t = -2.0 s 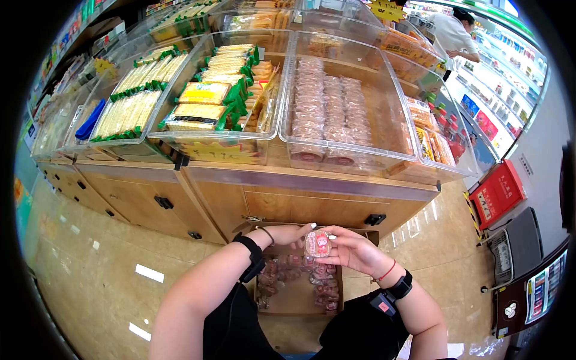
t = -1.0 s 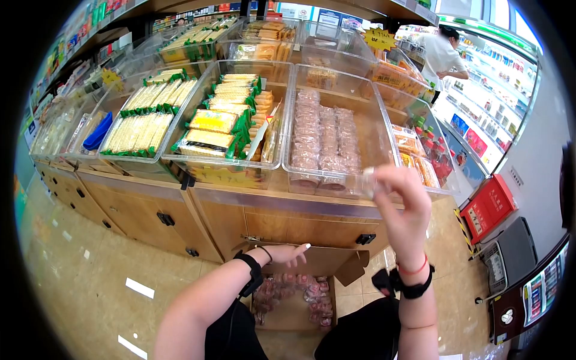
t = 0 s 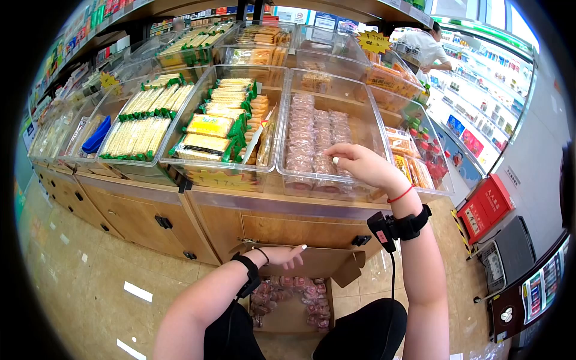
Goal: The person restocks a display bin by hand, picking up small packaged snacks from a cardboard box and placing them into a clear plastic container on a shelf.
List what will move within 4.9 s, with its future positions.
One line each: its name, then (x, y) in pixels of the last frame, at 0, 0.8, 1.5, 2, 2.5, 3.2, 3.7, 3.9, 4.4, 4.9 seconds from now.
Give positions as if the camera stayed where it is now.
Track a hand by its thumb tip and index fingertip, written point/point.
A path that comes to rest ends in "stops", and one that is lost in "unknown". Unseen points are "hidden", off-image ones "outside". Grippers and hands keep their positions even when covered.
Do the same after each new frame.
small pink wrapped snack: hidden hidden hidden hidden (263, 324) (302, 285) (320, 254) (321, 256) (352, 180) (323, 154)
right hand: (339, 162)/(328, 155) (302, 288)/(291, 292) (264, 326)/(266, 323) (255, 320)/(257, 319) (261, 323)/(258, 319) (309, 278)/(298, 278) (338, 250)/(320, 249) (332, 258)/(321, 249) (368, 191)/(365, 171) (339, 157)/(323, 147)

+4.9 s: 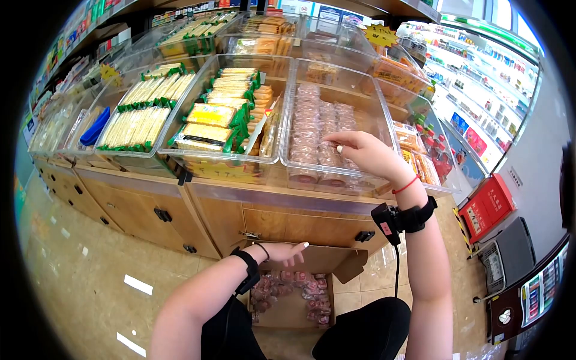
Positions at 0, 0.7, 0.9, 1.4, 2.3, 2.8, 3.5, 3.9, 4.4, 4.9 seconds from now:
small pink wrapped snack: hidden hidden hidden hidden hidden (264, 314) (302, 254) (330, 220) (334, 129) (328, 130)
left hand: (306, 244)/(301, 261) (305, 244)/(302, 261) (306, 244)/(301, 261) (305, 244)/(300, 262) (306, 245)/(300, 262) (306, 245)/(300, 261) (303, 254)/(312, 262) (304, 246)/(300, 262) stops
right hand: (346, 150)/(329, 139) (309, 291)/(294, 294) (287, 297)/(283, 296) (279, 313)/(277, 312) (252, 311)/(258, 303) (260, 307)/(258, 303) (316, 246)/(294, 243) (340, 228)/(333, 207) (345, 132)/(336, 127) (341, 138)/(326, 125)

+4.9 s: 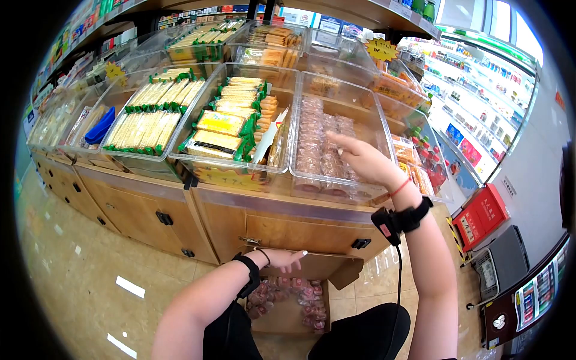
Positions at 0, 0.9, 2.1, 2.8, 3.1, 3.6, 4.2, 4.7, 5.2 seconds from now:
small pink wrapped snack: hidden hidden (283, 294) (310, 264) (323, 257) (345, 133) (333, 142) hidden hidden
right hand: (344, 151)/(330, 138) (297, 322)/(292, 319) (287, 285)/(279, 285) (321, 266)/(311, 256) (337, 255)/(327, 242) (358, 134)/(354, 123) (346, 150)/(336, 140) (294, 313)/(291, 314) (303, 320)/(301, 313)

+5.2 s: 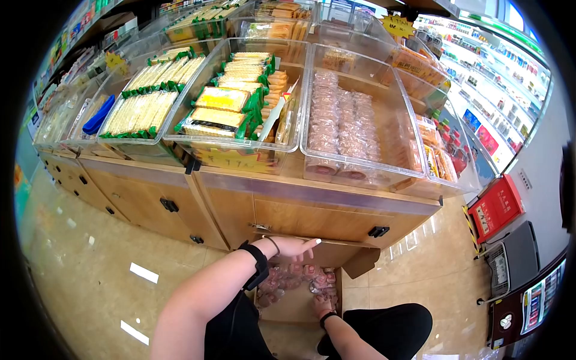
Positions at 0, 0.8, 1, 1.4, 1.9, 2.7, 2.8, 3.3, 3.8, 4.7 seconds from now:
small pink wrapped snack: hidden hidden hidden (317, 298) (307, 272) (336, 246) (334, 248) (340, 241) (383, 219) (350, 111)
left hand: (318, 241)/(309, 257) (318, 240)/(310, 256) (319, 240)/(310, 257) (319, 233)/(315, 251) (319, 225)/(322, 243) (322, 228)/(327, 238) (322, 228)/(328, 238) (320, 228)/(324, 239) (320, 229)/(324, 245) (320, 230)/(323, 246)
right hand: (314, 309)/(312, 301) (313, 296)/(316, 296) (313, 298)/(316, 296) (311, 302)/(314, 302) (314, 263)/(303, 262) (344, 226)/(315, 237) (344, 226)/(311, 240) (340, 248)/(336, 236) (394, 214)/(383, 203) (367, 122)/(350, 107)

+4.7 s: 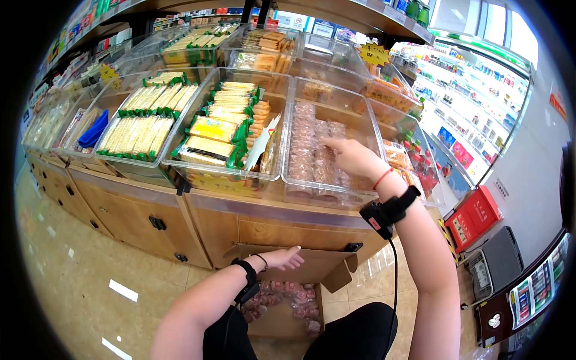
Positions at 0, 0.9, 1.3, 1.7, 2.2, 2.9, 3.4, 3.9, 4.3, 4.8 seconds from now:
small pink wrapped snack: hidden hidden hidden hidden (281, 298) (313, 264) (370, 178) (334, 135) (326, 139) hidden
right hand: (339, 152)/(325, 139) (296, 320)/(296, 316) (309, 327)/(310, 324) (299, 319)/(300, 316) (281, 299)/(280, 298) (326, 264)/(315, 258) (385, 185)/(388, 166) (343, 131)/(340, 126) (341, 148)/(324, 137) (298, 313)/(295, 314)

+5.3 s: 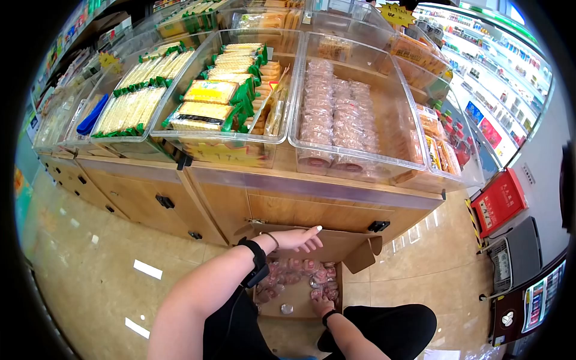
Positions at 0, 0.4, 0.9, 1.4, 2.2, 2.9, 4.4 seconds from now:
small pink wrapped snack: hidden hidden (297, 284) (330, 250) (391, 214) (338, 84) hidden
right hand: (315, 304)/(313, 299) (311, 309)/(315, 306) (299, 281)/(292, 280) (347, 246)/(331, 243) (397, 223)/(386, 187) (349, 93)/(335, 86) (280, 315)/(286, 307)

